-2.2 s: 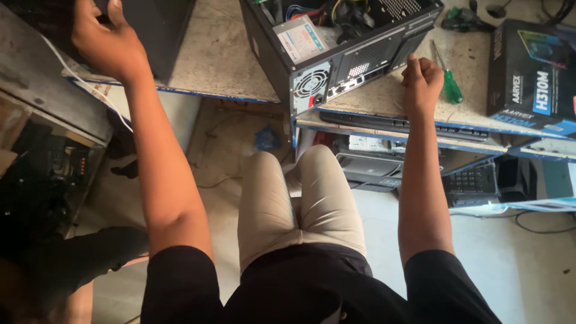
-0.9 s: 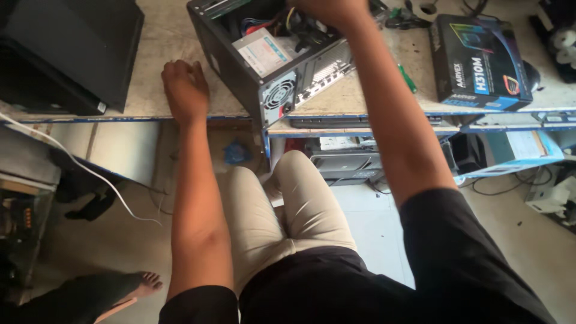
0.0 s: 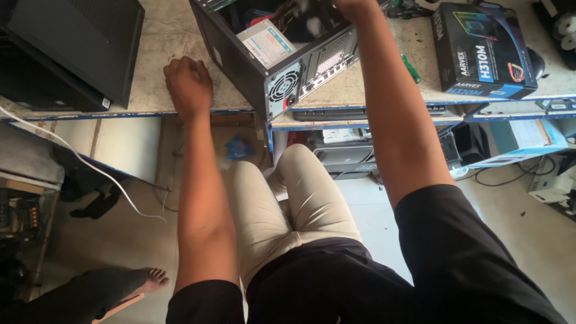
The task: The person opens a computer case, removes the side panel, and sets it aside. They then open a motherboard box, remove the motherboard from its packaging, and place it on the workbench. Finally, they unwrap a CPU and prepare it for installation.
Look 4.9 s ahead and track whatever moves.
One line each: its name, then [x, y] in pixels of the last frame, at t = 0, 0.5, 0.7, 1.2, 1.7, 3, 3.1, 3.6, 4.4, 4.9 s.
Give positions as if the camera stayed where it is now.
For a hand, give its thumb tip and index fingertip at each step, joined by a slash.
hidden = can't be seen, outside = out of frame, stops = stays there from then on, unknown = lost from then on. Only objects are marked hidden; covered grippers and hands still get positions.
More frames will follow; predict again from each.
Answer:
black CPU cooler fan: hidden hidden hidden [481, 47] [494, 41] stops
small clear plastic bag: hidden hidden hidden hidden hidden [307, 19] [309, 19] outside [463, 26] [431, 45]
left hand: [200, 59]/[197, 65] [191, 68]/[188, 74] [188, 71]/[186, 78] [174, 73]/[171, 80] [189, 81]/[184, 69] [199, 62]/[192, 57] [203, 62]/[197, 58] [201, 66]/[195, 64] [197, 69]/[196, 65] [187, 74]/[186, 71]

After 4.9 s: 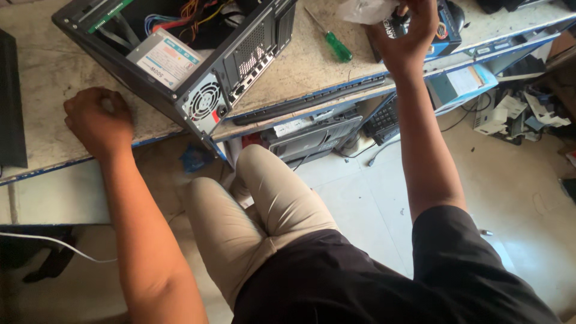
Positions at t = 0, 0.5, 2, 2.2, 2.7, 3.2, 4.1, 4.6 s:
crumpled clear plastic packets: [198, 21] [198, 21] [198, 21] [198, 21] [198, 21] [198, 21] outside outside
left hand: [113, 99]/[112, 96] [105, 109]/[104, 103] [131, 68]/[127, 65] [133, 64]/[127, 61] [136, 61]/[131, 59] [147, 62]/[139, 60] [148, 51]/[140, 48] [151, 48]/[147, 51]
right hand: [365, 22]/outside [423, 20]/[452, 11] [236, 13]/[230, 1] [245, 30]/[239, 21] unknown

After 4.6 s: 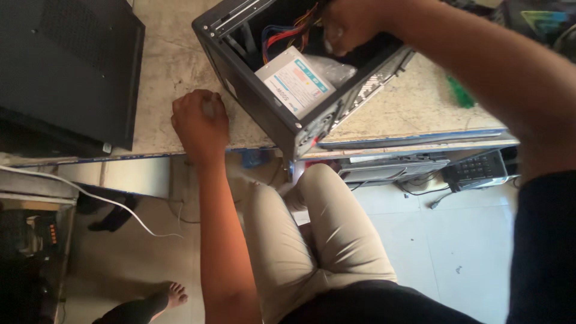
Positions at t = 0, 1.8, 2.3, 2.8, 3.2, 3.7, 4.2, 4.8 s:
open black computer case: [301, 63] [301, 63] [301, 63] [301, 63] [301, 63] [304, 52] [327, 83] [336, 110]
crumpled clear plastic packets: [333, 65] hidden outside outside stops
left hand: [216, 96]/[212, 98] [220, 106]/[221, 99] [209, 94]/[207, 92] [207, 87]/[201, 86] [208, 87]/[204, 89] [234, 104]/[201, 59] [248, 130]/[236, 91] [233, 112]/[233, 90]

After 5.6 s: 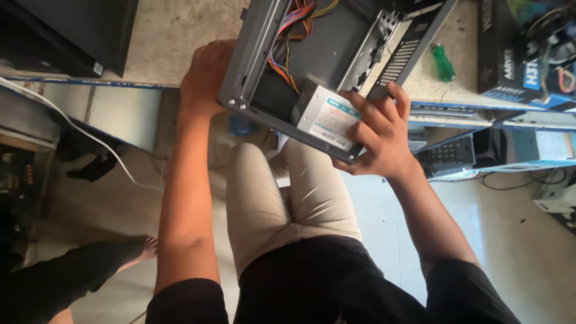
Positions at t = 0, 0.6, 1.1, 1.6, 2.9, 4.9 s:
open black computer case: [333, 67] [289, 11] outside [217, 1] stops
left hand: [241, 78]/[243, 48] [244, 74]/[179, 21] [197, 58]/[167, 33] [202, 60]/[168, 37] [221, 58]/[191, 35] [218, 54]/[189, 28]
right hand: [333, 149]/[357, 136] [317, 81]/[348, 51] [271, 51]/[291, 7] [477, 53]/[506, 44] [345, 47]/outside outside

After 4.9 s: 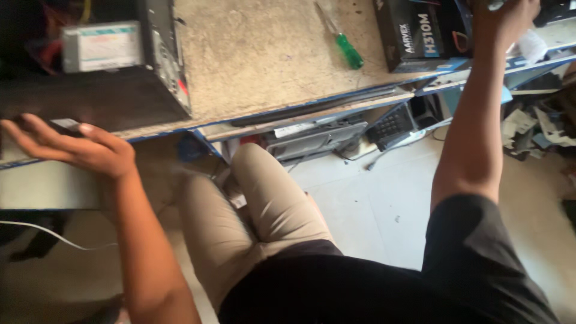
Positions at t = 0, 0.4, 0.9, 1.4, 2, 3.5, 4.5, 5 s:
black H310M motherboard box: [425, 32] [420, 42] [421, 28] [359, 47] [242, 41] [296, 54] [291, 64] [296, 63]
left hand: [78, 126]/[22, 114] [209, 132]/[205, 131] [250, 98]/[235, 74] [268, 106]/[240, 57] [265, 94]/[234, 61] [240, 62]/[228, 33] [209, 41]/[232, 32] [235, 58]/[231, 31]
right hand: outside [455, 44]/[471, 51] [469, 31]/[456, 39] [394, 32]/[435, 31] [246, 91]/[261, 79] [339, 104]/[361, 60] [357, 104]/[361, 76] unknown

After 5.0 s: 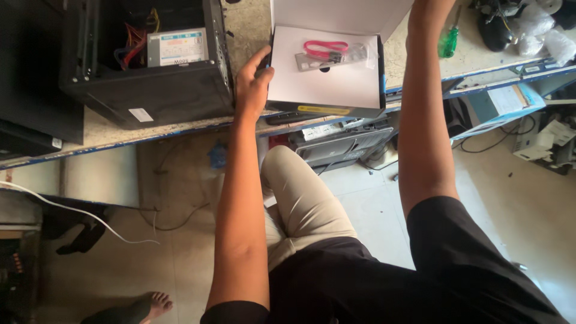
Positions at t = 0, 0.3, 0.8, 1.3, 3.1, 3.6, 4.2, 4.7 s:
black H310M motherboard box: [326, 72] [318, 75] [310, 75] [312, 75] [326, 66] [364, 53] stops
white cardboard insert: [324, 74] [324, 74] [324, 74] [314, 71] hidden hidden [407, 35] [427, 17]
bagged pink cable and I/O shield: [331, 54] [331, 54] [331, 54] [316, 70] hidden hidden [441, 7] [453, 4]
motherboard in antistatic bag: hidden hidden hidden hidden [322, 64] [332, 62] [322, 47] [332, 27]
left hand: [272, 69]/[269, 46] [271, 68]/[270, 47] [271, 69]/[272, 51] [270, 67]/[272, 50] [275, 68]/[276, 49] [298, 64]/[284, 71] [275, 46]/[276, 29] [273, 26]/[285, 28]

